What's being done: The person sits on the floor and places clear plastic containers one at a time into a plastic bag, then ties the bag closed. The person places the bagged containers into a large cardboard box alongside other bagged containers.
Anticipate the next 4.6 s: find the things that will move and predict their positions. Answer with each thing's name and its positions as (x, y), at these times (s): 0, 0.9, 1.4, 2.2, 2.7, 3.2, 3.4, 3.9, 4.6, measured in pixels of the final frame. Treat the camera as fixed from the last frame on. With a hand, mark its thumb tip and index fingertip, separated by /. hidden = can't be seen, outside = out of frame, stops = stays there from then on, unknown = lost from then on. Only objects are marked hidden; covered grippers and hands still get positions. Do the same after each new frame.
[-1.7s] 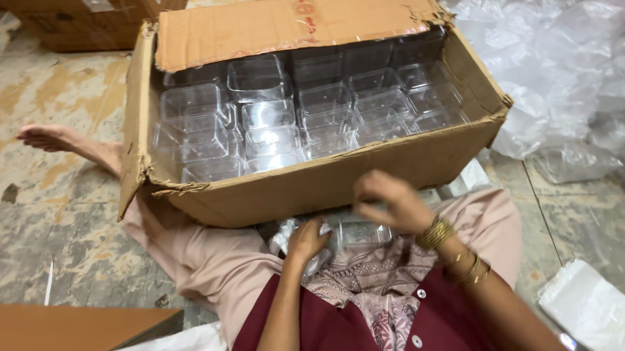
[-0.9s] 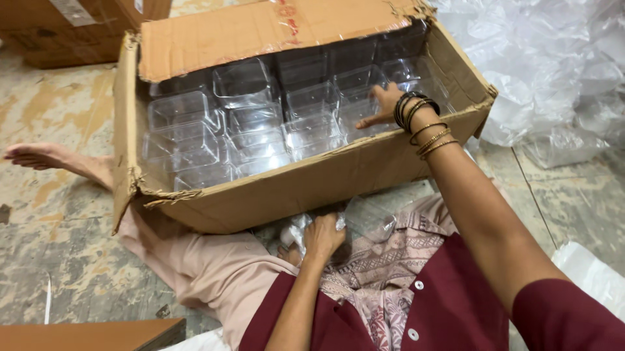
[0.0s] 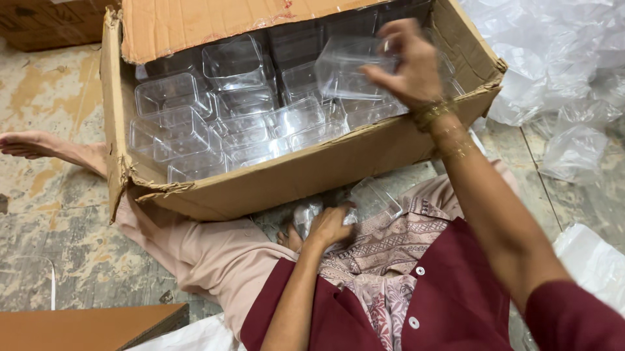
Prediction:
bunch of thin white plastic bags: (314, 220) (319, 218) (317, 218) (344, 238) (343, 237) (349, 239) (372, 224) (417, 236) (415, 237)
clear plastic container: (353, 68) (388, 185) stops
clear plastic container: hidden (418, 73) (404, 58) (396, 190) stops
clear plastic container: (424, 92) (424, 92) (424, 92) (426, 92) (413, 92) (424, 129) (429, 167) (429, 160) (429, 160)
left hand: (351, 227)/(352, 204) (353, 227)/(354, 205) (352, 225)/(352, 206) (374, 249)/(382, 242) (384, 250)/(398, 220) (351, 205)/(365, 210) (350, 179)/(373, 183) (407, 199)/(414, 196) (406, 199)/(401, 205)
right hand: (368, 74)/(386, 40) (404, 78)/(432, 46) (395, 71)/(428, 3) (415, 97)/(423, 65) (416, 113)/(424, 82) (450, 144)/(467, 90) (417, 180)/(423, 138) (431, 199)/(432, 197) (428, 207)/(430, 209)

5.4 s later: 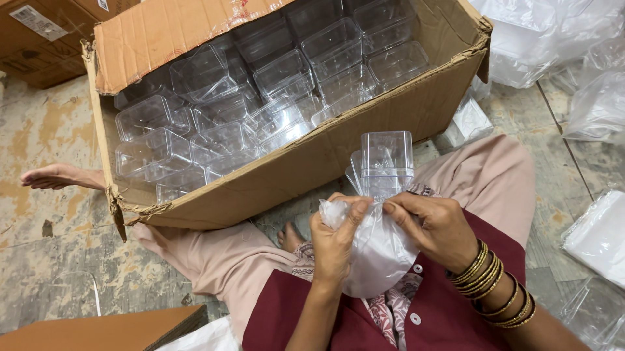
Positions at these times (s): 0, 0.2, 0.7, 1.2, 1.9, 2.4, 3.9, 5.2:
bunch of thin white plastic bags: (374, 249) (372, 248) (374, 250) (377, 249) (380, 248) (373, 278) (362, 204) (373, 222)
clear plastic container: (387, 156) (387, 156) (387, 156) (387, 156) (387, 156) (387, 156) (383, 175) hidden
thin translucent plastic bag: hidden hidden hidden hidden hidden (409, 236) (390, 202) hidden
left hand: (363, 205)/(363, 209) (361, 202)/(354, 217) (365, 201)/(358, 217) (366, 200)/(362, 216) (370, 205)/(370, 214) (373, 234)/(379, 230) (357, 180)/(361, 173) (351, 186)/(362, 183)
right hand: (389, 211)/(387, 205) (390, 213)/(388, 205) (390, 210)/(385, 203) (384, 211)/(384, 204) (384, 206)/(387, 207) (432, 194)/(419, 192) (405, 180)/(390, 147) (505, 129)/(481, 123)

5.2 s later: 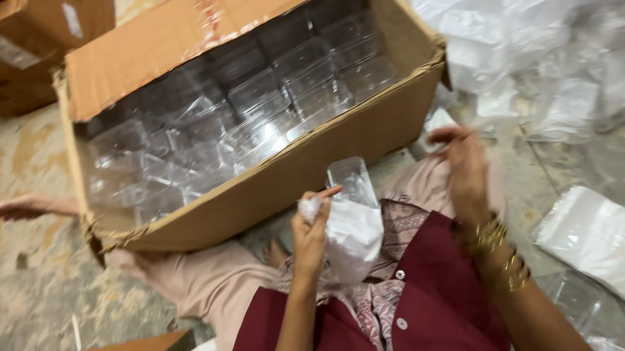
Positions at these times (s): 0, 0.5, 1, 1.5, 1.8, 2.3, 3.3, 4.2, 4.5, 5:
bunch of thin white plastic bags: (350, 234) (347, 242) (348, 245) (348, 244) (348, 245) (329, 241) (313, 240) (329, 247) (334, 243) (338, 250)
left hand: (326, 201)/(337, 196) (331, 205)/(326, 210) (332, 204)/(333, 209) (335, 206)/(334, 211) (336, 203)/(337, 210) (311, 203)/(310, 215) (320, 210)/(311, 222) (338, 213)/(327, 223) (332, 209)/(323, 227) (330, 210)/(337, 222)
right hand: (462, 140)/(442, 134) (355, 203)/(358, 207) (356, 206)/(358, 212) (354, 213)/(355, 214) (359, 205)/(360, 205) (348, 208)/(366, 177) (336, 254)/(325, 227) (340, 269)/(331, 228) (351, 246)/(349, 233) (360, 238)/(350, 226)

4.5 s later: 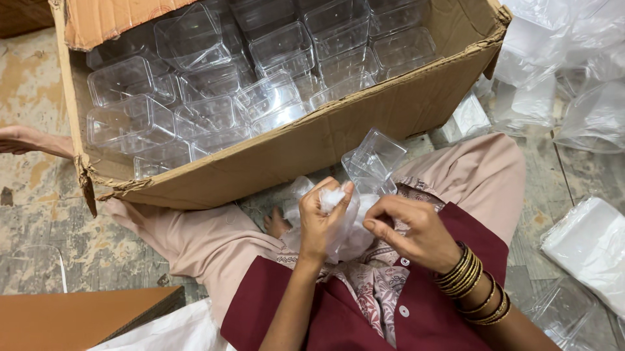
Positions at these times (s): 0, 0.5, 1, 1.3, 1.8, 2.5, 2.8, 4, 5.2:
bunch of thin white plastic bags: (350, 224) (353, 232) (362, 233) (359, 233) (360, 233) (364, 235) (363, 236) (348, 208) (343, 225)
clear plastic container: (378, 156) (378, 156) (378, 156) (378, 156) (378, 156) (378, 156) (378, 156) (377, 160) (555, 52)
thin translucent plastic bag: hidden hidden hidden hidden hidden hidden hidden (370, 197) (552, 57)
left hand: (353, 188)/(339, 206) (351, 189)/(354, 203) (363, 195)/(357, 201) (357, 189)/(354, 203) (353, 187)/(364, 178) (361, 192)/(355, 200) (361, 190)/(356, 204) (344, 170)/(345, 164) (335, 178)/(342, 193)
right hand: (367, 229)/(366, 216) (378, 222)/(369, 209) (381, 202)/(380, 197) (376, 200)/(376, 199) (370, 211)/(374, 193) (383, 194)/(378, 197) (378, 199)/(380, 204) (408, 167)/(398, 137) (593, 92)/(593, 96)

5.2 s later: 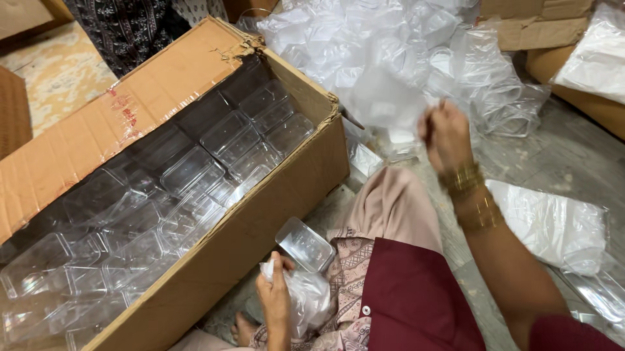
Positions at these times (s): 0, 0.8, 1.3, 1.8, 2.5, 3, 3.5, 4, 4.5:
bunch of thin white plastic bags: (305, 297) (299, 291) (274, 295) (293, 291) (303, 293) (306, 294) (322, 323) (308, 280) (305, 287)
clear plastic container: (305, 245) (305, 245) (307, 239) (296, 244) (307, 235) (307, 235) (307, 235) (309, 239) (309, 259)
thin translucent plastic bag: hidden hidden hidden hidden hidden hidden (343, 268) (317, 260) (311, 269)
left hand: (279, 257)/(292, 267) (274, 260)/(280, 256) (253, 263)/(260, 280) (277, 263)/(279, 263) (285, 257)/(283, 272) (290, 267)/(286, 272) (308, 290)/(316, 278) (292, 249)/(293, 246) (294, 258)/(293, 252)
right hand: (427, 113)/(428, 116) (301, 263)/(304, 255) (318, 257)/(318, 228) (298, 240)/(292, 217) (297, 262)/(302, 261) (304, 255)/(307, 253) (349, 222)/(342, 230) (335, 232)/(316, 214) (331, 252)/(315, 239)

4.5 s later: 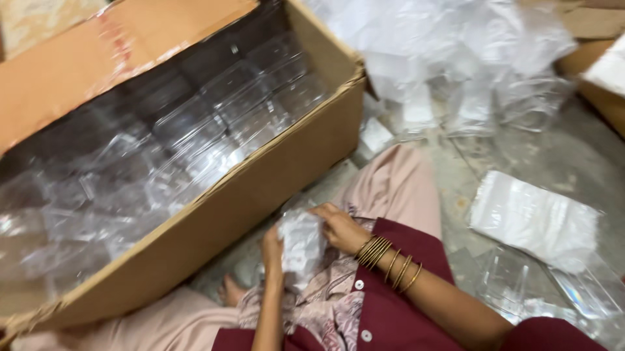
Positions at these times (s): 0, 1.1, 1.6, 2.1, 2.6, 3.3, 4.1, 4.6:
bunch of thin white plastic bags: (295, 255) (273, 251) (282, 253) (296, 259) (299, 256) (300, 254) (302, 254) (304, 256)
clear plastic container: (303, 229) (402, 122) stops
thin translucent plastic bag: (304, 239) (402, 123) stops
left hand: (286, 227)/(286, 221) (236, 228)/(251, 230) (255, 230)/(264, 226) (284, 227)/(275, 215) (284, 222)/(286, 225) (284, 221)/(282, 224) (288, 222)/(286, 222) (288, 226)/(287, 224)
right hand: (326, 225)/(312, 210) (323, 218)/(330, 188) (303, 225)/(295, 206) (294, 231)/(296, 227) (301, 220)/(304, 225) (302, 220)/(306, 225) (300, 221)/(302, 221) (307, 222)/(307, 224)

